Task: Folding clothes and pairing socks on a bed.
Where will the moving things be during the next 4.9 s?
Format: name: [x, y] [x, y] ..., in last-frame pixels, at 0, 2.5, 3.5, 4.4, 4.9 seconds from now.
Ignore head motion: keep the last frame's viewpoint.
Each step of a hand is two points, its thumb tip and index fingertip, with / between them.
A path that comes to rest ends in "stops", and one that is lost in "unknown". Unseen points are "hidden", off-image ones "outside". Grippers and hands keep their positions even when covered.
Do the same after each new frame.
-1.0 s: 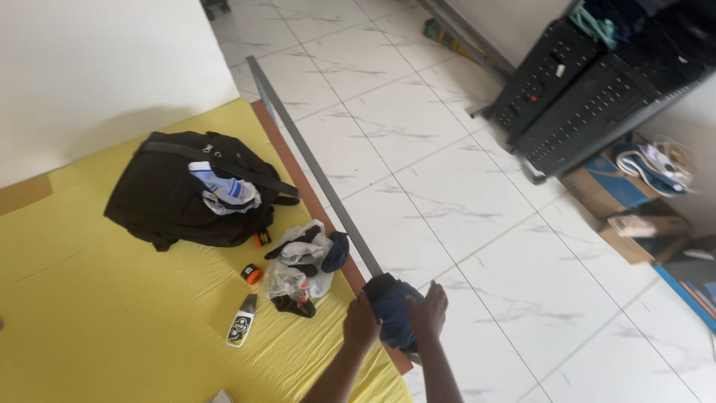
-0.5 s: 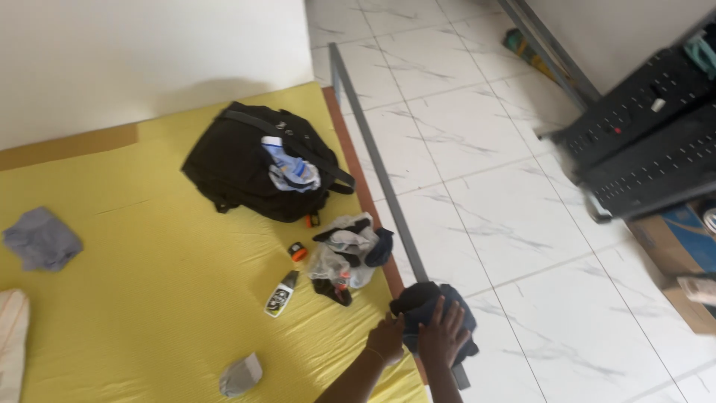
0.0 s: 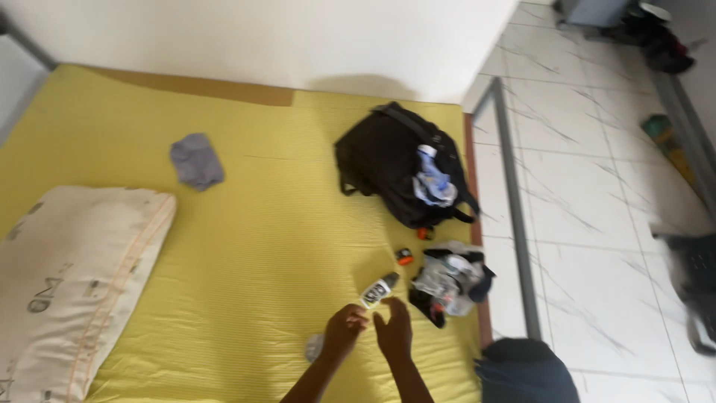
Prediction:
folded gray-purple garment: [197, 161] [93, 288] outside outside [564, 397]
left hand: [361, 322]/[365, 314] [119, 276]/[127, 257] outside outside/[533, 384] [506, 395]/[495, 384]
right hand: [377, 314]/[389, 297] [178, 301]/[189, 290] outside outside [586, 383]/[635, 386]

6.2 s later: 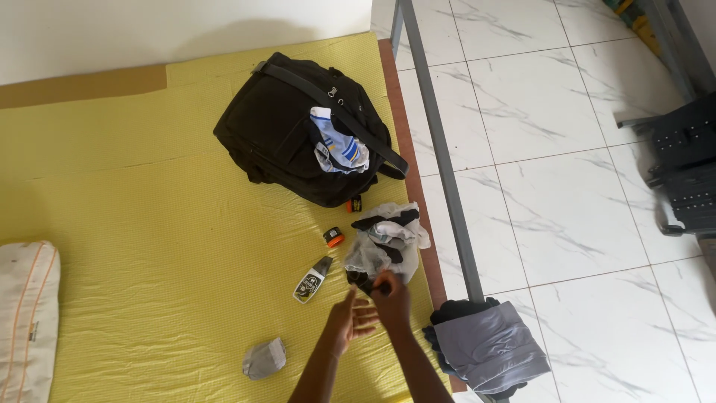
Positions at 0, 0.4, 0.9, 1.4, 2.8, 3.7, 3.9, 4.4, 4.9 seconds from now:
dark navy sock: [386, 287] [330, 283] [310, 300] [250, 351] [284, 377] outside outside outside [324, 365]
black sock: [384, 219] [384, 219] [370, 218] [317, 301] [310, 336] [297, 376] [298, 385] hidden hidden
left hand: [352, 289]/[368, 305] [323, 285]/[315, 271] [306, 307]/[291, 280] [242, 348]/[223, 326] [258, 383]/[269, 373] [261, 373]/[270, 369] [274, 372]/[280, 369] [317, 388]/[323, 391] [320, 337]/[316, 348]
right hand: [374, 293]/[377, 287] [358, 259]/[355, 252] [358, 238]/[355, 229] [330, 329]/[336, 319] [301, 388]/[297, 375] outside/[276, 402] outside outside/[319, 384] [355, 367]/[360, 365]

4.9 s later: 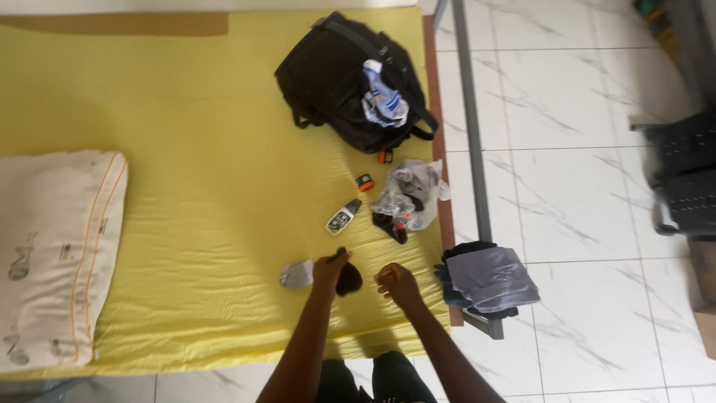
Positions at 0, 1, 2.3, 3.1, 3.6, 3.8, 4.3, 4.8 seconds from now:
dark navy sock: [348, 276] [287, 251] [286, 242] stops
white sock with gray markings: [416, 176] [416, 176] [416, 176] [425, 165] [366, 199] [344, 213] [338, 231] [343, 234]
light gray sock: hidden hidden hidden hidden [413, 163] [413, 163] [411, 173] [433, 171]
left hand: [348, 252]/[342, 263] [296, 238]/[274, 239] [383, 260]/[377, 257] [392, 193]/[391, 191] [367, 185]/[366, 181] [337, 193]/[340, 192] [330, 209]/[335, 207] [334, 214]/[341, 214]
right hand: [377, 276]/[380, 276] [388, 264]/[387, 265] [413, 184]/[417, 180] [426, 158]/[432, 150] [387, 192]/[384, 188] [412, 187]/[410, 186] [424, 181]/[418, 173] [451, 166]/[452, 163]

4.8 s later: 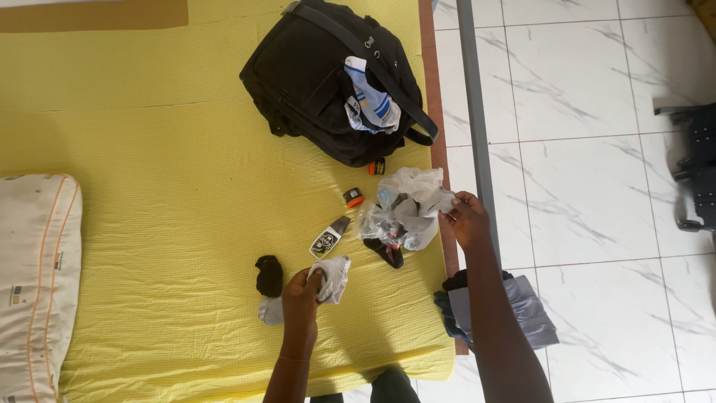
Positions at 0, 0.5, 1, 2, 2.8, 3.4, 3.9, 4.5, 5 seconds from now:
white sock with gray markings: [330, 279] [318, 306] [310, 316] [306, 321] [325, 301] [325, 294] [322, 303] [284, 327] [278, 328]
light gray sock: [434, 204] [444, 230] [446, 272] [347, 271] stops
bunch of blue and white socks: [371, 100] [371, 100] [371, 100] [371, 100] [359, 95] [371, 90] [378, 134] [378, 263] [372, 307]
left hand: [316, 272]/[324, 269] [300, 303]/[308, 296] [292, 313]/[301, 311] [287, 318]/[295, 314] [310, 293]/[317, 291] [312, 286]/[319, 284] [308, 295]/[314, 293] [269, 324]/[280, 319] [249, 321]/[266, 326]
right hand: [455, 200]/[457, 195] [477, 210]/[475, 200] [475, 258]/[471, 247] [371, 271]/[373, 258] [350, 133]/[376, 84] [360, 119]/[370, 93] [370, 138]/[374, 129] [386, 280]/[381, 260] [383, 340]/[378, 317]

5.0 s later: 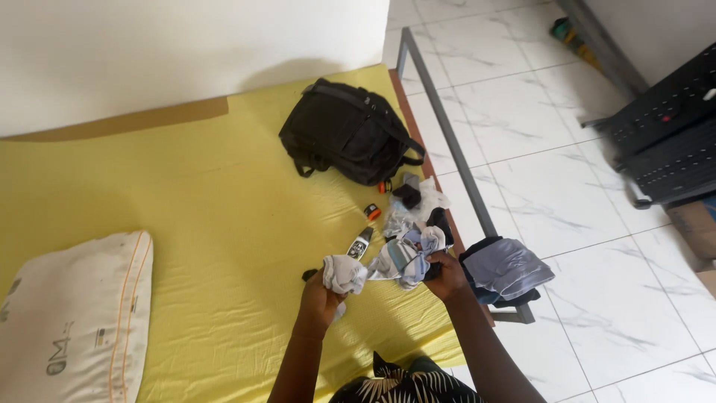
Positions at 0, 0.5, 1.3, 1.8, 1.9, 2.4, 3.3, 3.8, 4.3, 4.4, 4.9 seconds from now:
white sock with gray markings: [345, 274] [347, 273] [341, 265] [323, 290] [322, 289] [328, 292] [329, 318] [314, 315] [349, 279] [361, 282] [367, 284]
white sock with gray markings: hidden hidden hidden hidden hidden hidden hidden [393, 248] [420, 215] [416, 217] [396, 213]
left hand: [325, 262]/[338, 265] [334, 255]/[345, 257] [326, 252]/[337, 254] [308, 277]/[320, 276] [307, 276]/[319, 276] [313, 280]/[324, 279] [316, 306]/[324, 315] [299, 304]/[308, 305] [337, 273]/[346, 277] [345, 269]/[355, 264] [343, 255]/[360, 252]
right hand: [429, 256]/[421, 242] [429, 260]/[429, 237] [430, 249]/[427, 238] [423, 253]/[423, 251] [423, 248]/[422, 247] [414, 254]/[415, 253] [366, 285]/[364, 273] [390, 262]/[391, 257] [427, 201]/[424, 200] [438, 190]/[430, 190] [432, 192]/[419, 194]

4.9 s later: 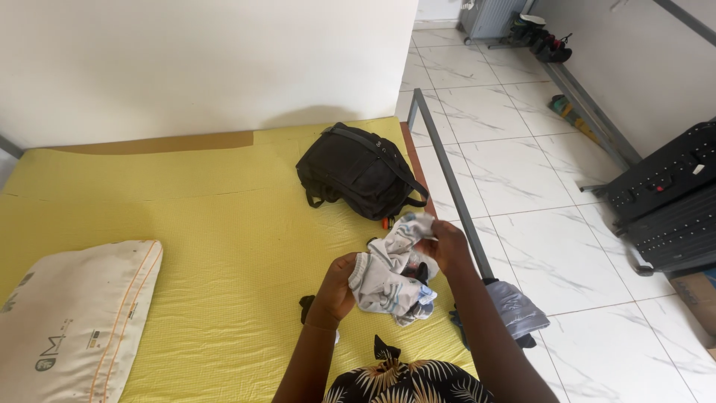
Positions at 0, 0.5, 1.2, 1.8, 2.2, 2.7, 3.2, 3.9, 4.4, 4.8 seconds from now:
white sock with gray markings: [378, 287] [382, 288] [366, 268] [376, 274] [370, 291] [373, 302] [374, 311] [299, 309] [280, 292] [280, 292]
bunch of blue and white socks: [421, 299] [421, 299] [421, 299] [421, 299] [421, 299] [421, 299] [421, 299] [421, 299] [407, 282] [407, 280]
white sock with gray markings: [406, 237] [395, 263] [376, 262] [381, 270] [372, 288] [375, 301] [376, 309] [299, 309] [280, 292] [280, 292]
left hand: [360, 259]/[374, 259] [378, 264]/[389, 266] [369, 262]/[364, 259] [361, 257]/[368, 258] [360, 266]/[366, 274] [360, 279]/[364, 288] [375, 294]/[375, 295] [314, 303]/[297, 302] [387, 311]/[386, 314] [398, 305]/[396, 308]
right hand: [438, 221]/[427, 222] [394, 255]/[396, 247] [385, 255]/[383, 250] [392, 264]/[386, 266] [386, 275]/[376, 272] [382, 280]/[372, 281] [381, 291]/[379, 292] [410, 290]/[408, 293] [427, 284]/[426, 288] [418, 304]/[421, 300]

